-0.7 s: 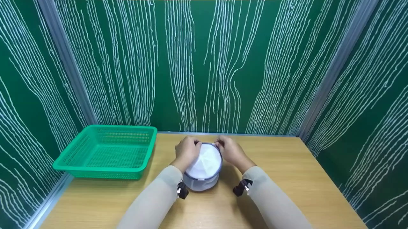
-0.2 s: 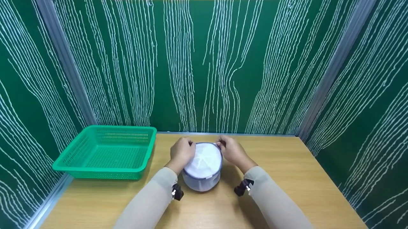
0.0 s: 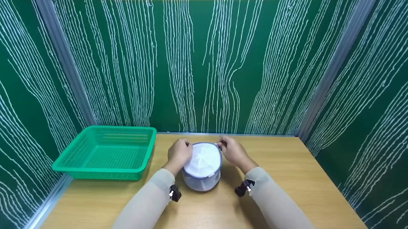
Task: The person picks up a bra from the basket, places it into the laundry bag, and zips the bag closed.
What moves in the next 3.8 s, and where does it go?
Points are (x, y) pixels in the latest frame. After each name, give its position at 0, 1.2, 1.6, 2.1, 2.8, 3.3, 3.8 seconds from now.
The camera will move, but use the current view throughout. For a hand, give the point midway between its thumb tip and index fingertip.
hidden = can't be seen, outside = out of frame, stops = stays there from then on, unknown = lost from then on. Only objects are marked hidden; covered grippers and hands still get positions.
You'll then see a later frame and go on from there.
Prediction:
left hand: (199, 143) (210, 143) (207, 143) (200, 145) (205, 145) (204, 145) unknown

